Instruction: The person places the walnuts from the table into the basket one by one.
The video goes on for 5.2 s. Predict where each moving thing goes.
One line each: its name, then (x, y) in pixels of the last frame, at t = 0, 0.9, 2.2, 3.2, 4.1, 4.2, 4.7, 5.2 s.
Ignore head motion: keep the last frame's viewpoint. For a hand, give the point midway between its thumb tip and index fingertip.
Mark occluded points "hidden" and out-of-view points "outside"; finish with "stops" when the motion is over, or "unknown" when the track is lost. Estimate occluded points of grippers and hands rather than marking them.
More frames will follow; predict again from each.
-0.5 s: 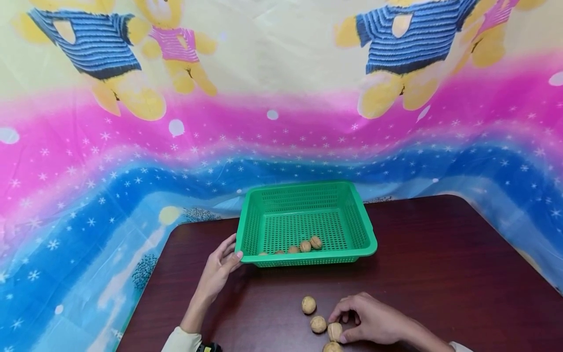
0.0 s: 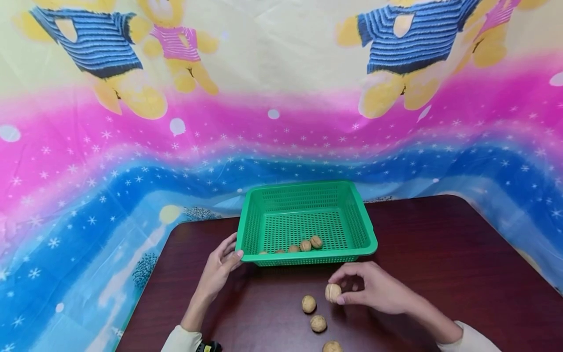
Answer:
walnut: (333, 292) (308, 232) (296, 235) (270, 230) stops
right hand: (336, 295) (311, 234) (297, 235) (310, 234) (327, 283) (326, 291) (323, 318) (321, 326)

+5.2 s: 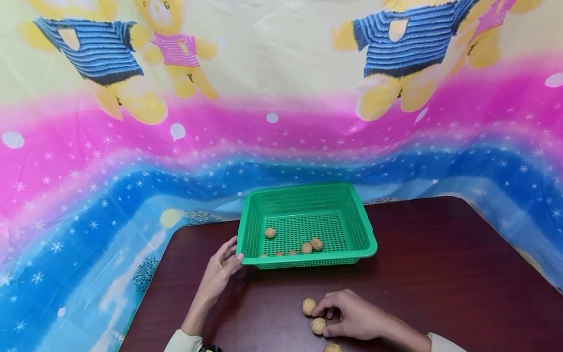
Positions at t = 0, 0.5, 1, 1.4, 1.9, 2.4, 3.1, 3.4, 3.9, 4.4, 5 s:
walnut: (318, 326) (318, 319) (318, 293) (316, 269) (313, 243) (299, 235) (296, 236) (276, 238) stops
right hand: (321, 329) (320, 323) (320, 296) (319, 271) (315, 244) (302, 238) (299, 237) (300, 236) (303, 231) (310, 253) (310, 290)

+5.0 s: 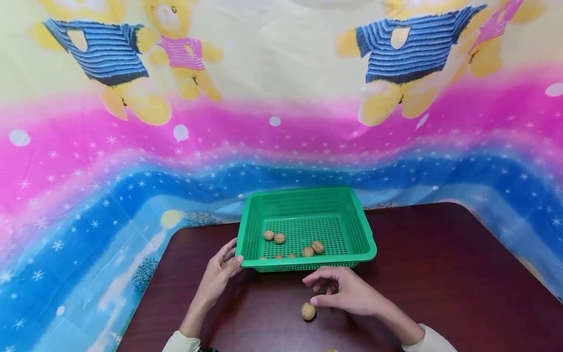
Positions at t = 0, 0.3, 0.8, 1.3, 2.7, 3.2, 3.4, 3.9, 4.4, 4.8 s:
walnut: (308, 311) (308, 311) (307, 311) (308, 315) (305, 257) (299, 241) (297, 238) (294, 236) (285, 234) (285, 234)
right hand: (310, 293) (307, 303) (307, 315) (308, 317) (310, 257) (304, 242) (303, 238) (299, 236) stops

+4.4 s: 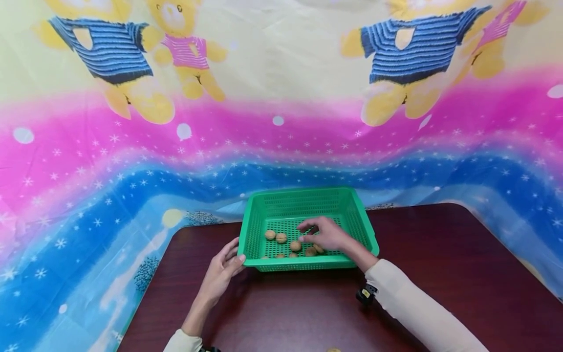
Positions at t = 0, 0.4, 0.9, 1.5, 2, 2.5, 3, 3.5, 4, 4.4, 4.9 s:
walnut: (333, 350) (333, 350) (333, 350) (333, 350) (333, 350) (333, 350) (333, 350) (327, 330) (312, 277) (305, 255) (299, 239)
right hand: (301, 236) (302, 233) (312, 238) (327, 302) (333, 338) outside outside (328, 332) (315, 278) (306, 255) (302, 239)

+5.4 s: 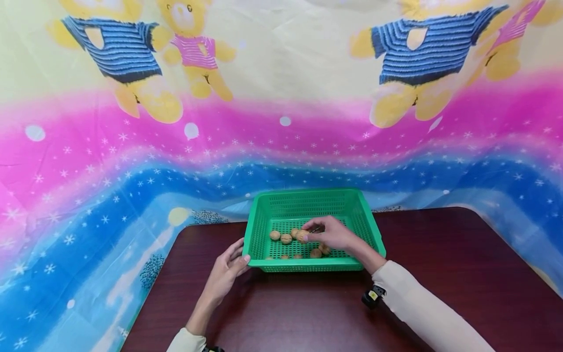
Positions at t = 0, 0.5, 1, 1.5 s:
walnut: (303, 237) (303, 248) stops
right hand: (304, 236) (306, 237) (309, 231) (318, 234)

